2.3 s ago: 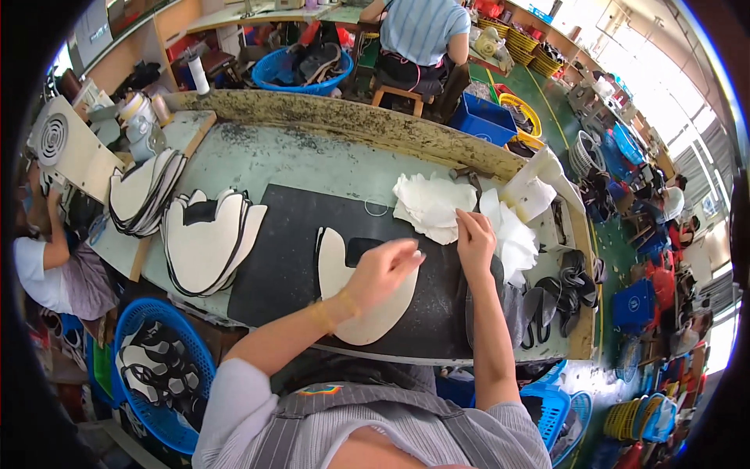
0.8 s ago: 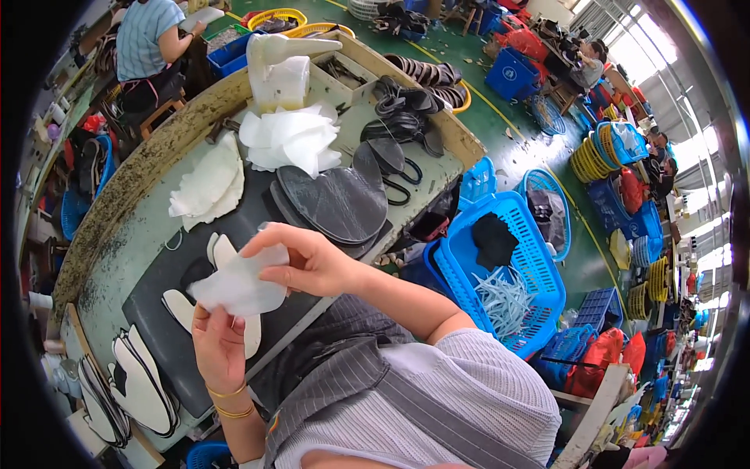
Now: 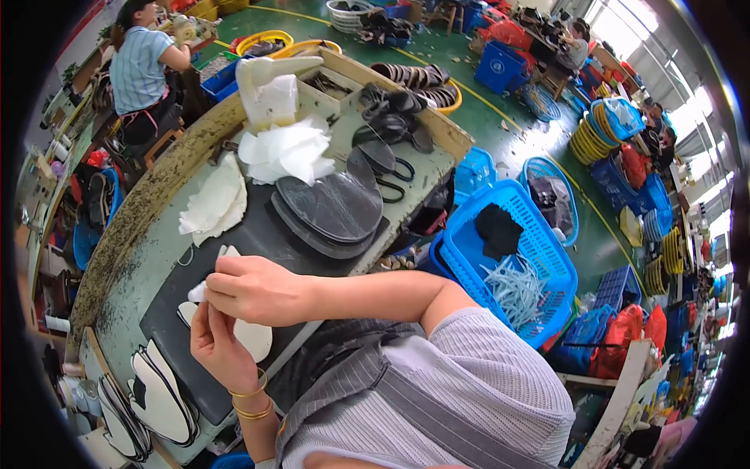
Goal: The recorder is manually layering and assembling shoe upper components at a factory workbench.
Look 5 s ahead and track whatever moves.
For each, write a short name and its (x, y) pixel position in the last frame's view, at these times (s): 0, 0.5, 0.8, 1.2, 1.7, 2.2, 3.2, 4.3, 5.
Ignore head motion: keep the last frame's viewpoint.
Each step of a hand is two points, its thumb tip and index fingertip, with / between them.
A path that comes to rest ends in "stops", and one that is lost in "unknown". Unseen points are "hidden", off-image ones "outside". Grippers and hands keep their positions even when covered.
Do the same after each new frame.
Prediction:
thin translucent white reinforcement sheet: (199, 292) (213, 279) (201, 313) (237, 301) (231, 347) (232, 318) (233, 351) (226, 348) (242, 339)
clear backing film: hidden hidden hidden (253, 259) (383, 272) hidden hidden hidden hidden
left hand: (210, 311)/(209, 296) (219, 303)/(219, 292) (211, 311)/(210, 300) (220, 312)/(225, 325) (192, 346)/(201, 348) (257, 345)/(249, 336) (232, 345)/(226, 341) (233, 352)/(228, 343) (245, 362)/(235, 345)
right hand: (232, 308)/(223, 298) (238, 303)/(240, 298) (223, 302)/(221, 293) (254, 244)/(263, 241) (393, 297)/(388, 292) (253, 303)/(254, 295) (269, 319)/(270, 309) (270, 342)/(259, 338) (269, 355)/(261, 348)

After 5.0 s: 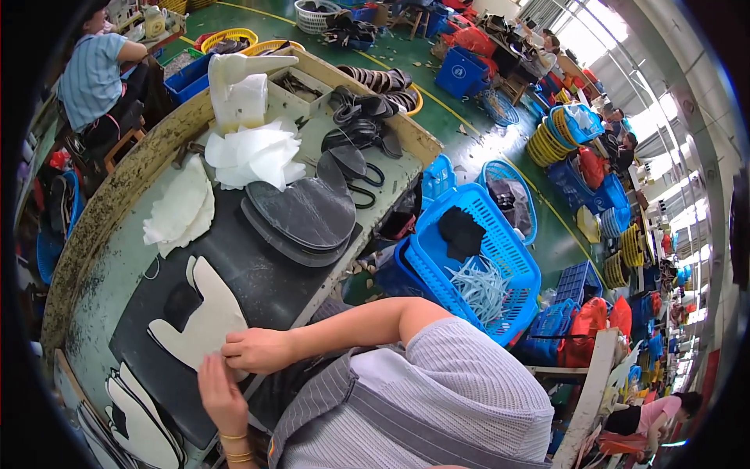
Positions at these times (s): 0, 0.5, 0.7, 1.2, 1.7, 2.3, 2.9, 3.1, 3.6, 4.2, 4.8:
white half-moon toe stiffener: hidden hidden hidden hidden (282, 154) (262, 142) (249, 318) (239, 329) (234, 342) (233, 322) (253, 341)
left hand: (224, 378)/(212, 360) (239, 369)/(212, 342) (235, 363)/(210, 335) (261, 366)/(237, 337) (247, 238)/(236, 225) (234, 139)/(225, 135) (216, 339)/(208, 338) (229, 367)/(226, 370) (216, 376)/(210, 376) (227, 366)/(217, 357) (218, 367)/(210, 362)
right hand: (248, 368)/(239, 361) (252, 357)/(228, 326) (253, 355)/(229, 324) (259, 345)/(238, 323) (298, 143)/(293, 137) (268, 127)/(262, 132) (248, 289)/(229, 290) (258, 286)/(254, 287) (272, 298)/(280, 312) (255, 331)/(235, 303) (251, 333)/(237, 318)

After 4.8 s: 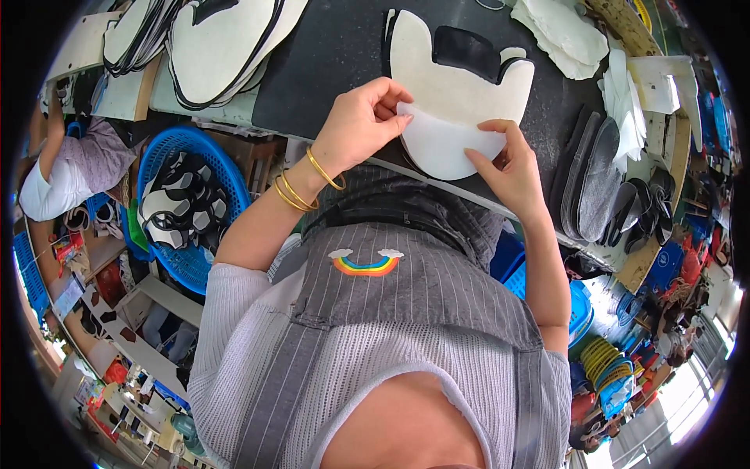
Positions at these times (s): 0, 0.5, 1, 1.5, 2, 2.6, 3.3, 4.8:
white half-moon toe stiffener: (445, 147) (465, 144) (437, 145) stops
black shoe lining piece: (600, 178) (604, 164) (608, 161) (548, 105) (524, 120) (515, 141) (485, 178) (544, 208)
large clear backing film: hidden hidden hidden hidden hidden (576, 177) (509, 277) hidden
left hand: (411, 117)/(408, 102) (451, 199)/(469, 152) (583, 239)/(586, 189) (554, 137)/(560, 134) (550, 151)/(555, 145) (550, 187)/(521, 188) (571, 141)/(560, 133) unknown
right hand: (473, 153)/(483, 129) (566, 185)/(581, 175) (603, 186)/(603, 185) (555, 153)/(572, 137) (571, 160)/(581, 156) (599, 150)/(589, 159) (537, 282)/(542, 281) (617, 231)/(592, 178)

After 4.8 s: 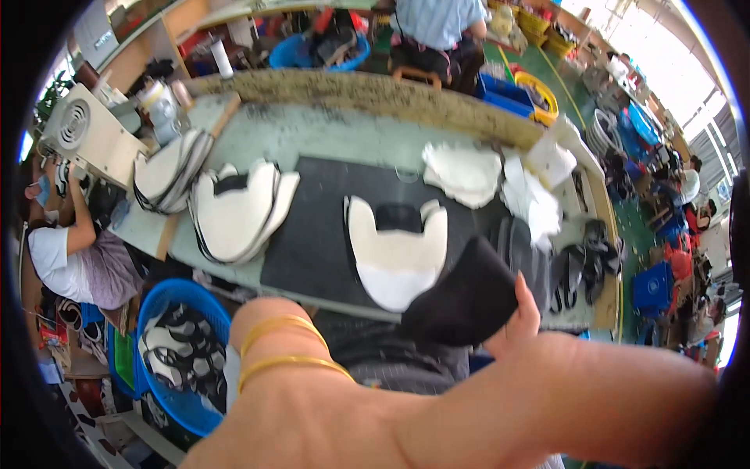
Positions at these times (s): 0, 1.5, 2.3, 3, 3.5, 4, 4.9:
black shoe lining piece: (466, 299) (395, 265) (397, 260) (388, 271) (391, 249) (388, 262) (372, 145)
stack of cream and black shoe uppers: (396, 251) (396, 251) (396, 251) (396, 251) (396, 251) (389, 254) (372, 148)
left hand: (589, 466)/(589, 399) (359, 240)/(350, 225) (409, 310)/(410, 281) (361, 228)/(365, 213) (374, 260)/(372, 221) (362, 242)/(330, 224) (239, 255)/(233, 241)
right hand: (520, 281)/(481, 260) (428, 259)/(431, 252) (442, 237)/(445, 241) (392, 249)/(387, 226) (401, 302)/(378, 266) (396, 257)/(399, 217) (382, 179)/(388, 171)

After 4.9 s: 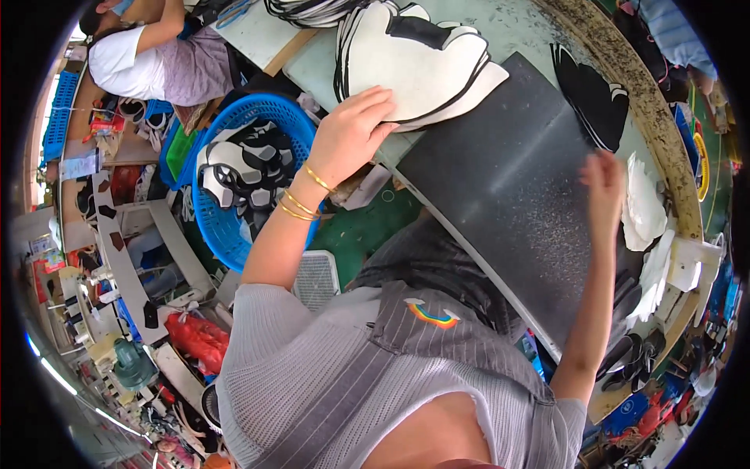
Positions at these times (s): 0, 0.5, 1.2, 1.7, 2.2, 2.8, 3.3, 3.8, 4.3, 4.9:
cream shoe upper with black tab: (404, 70) outside (558, 250) stops
thin translucent white reinforcement sheet: hidden hidden (633, 199) (638, 195) (702, 251) (578, 296) (553, 310) (551, 312) (532, 318) (560, 314)
left hand: (393, 122)/(393, 101) outside (614, 227)/(617, 216) (613, 229)/(613, 221) (619, 235)/(617, 223) (594, 283)/(590, 274) (572, 306)/(571, 299) (581, 289)/(568, 285) (565, 302)/(552, 300) (580, 301)/(577, 296)
right hand: (591, 158)/(596, 151) (405, 127)/(414, 105) (634, 218)/(633, 212) (638, 208)/(638, 205) (708, 267)/(704, 260) (601, 277)/(615, 266) (615, 286)/(599, 279) (586, 291)/(588, 285) (574, 298)/(571, 293) (580, 304)/(584, 291)

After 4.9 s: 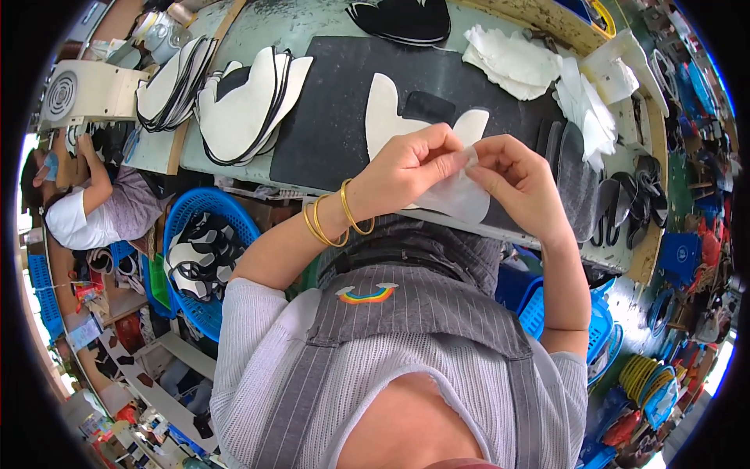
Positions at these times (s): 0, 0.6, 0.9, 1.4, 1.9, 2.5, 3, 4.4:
thin translucent white reinforcement sheet: (457, 191) (470, 175) (460, 167) (424, 206) (402, 172) (403, 174) (395, 170) (454, 180)
left hand: (462, 163)/(459, 162) (445, 180)/(443, 184) (404, 149)/(419, 162) (401, 125)/(417, 114) (378, 149)/(381, 144) (382, 159)/(376, 153) (382, 158)/(374, 150) (563, 168)/(562, 145)
right hand: (473, 167)/(470, 154) (507, 136)/(502, 134) (508, 142)/(503, 140) (448, 171)/(445, 154) (440, 177)/(445, 172) (435, 182)/(445, 176) (381, 226)/(394, 170) (608, 105)/(603, 103)

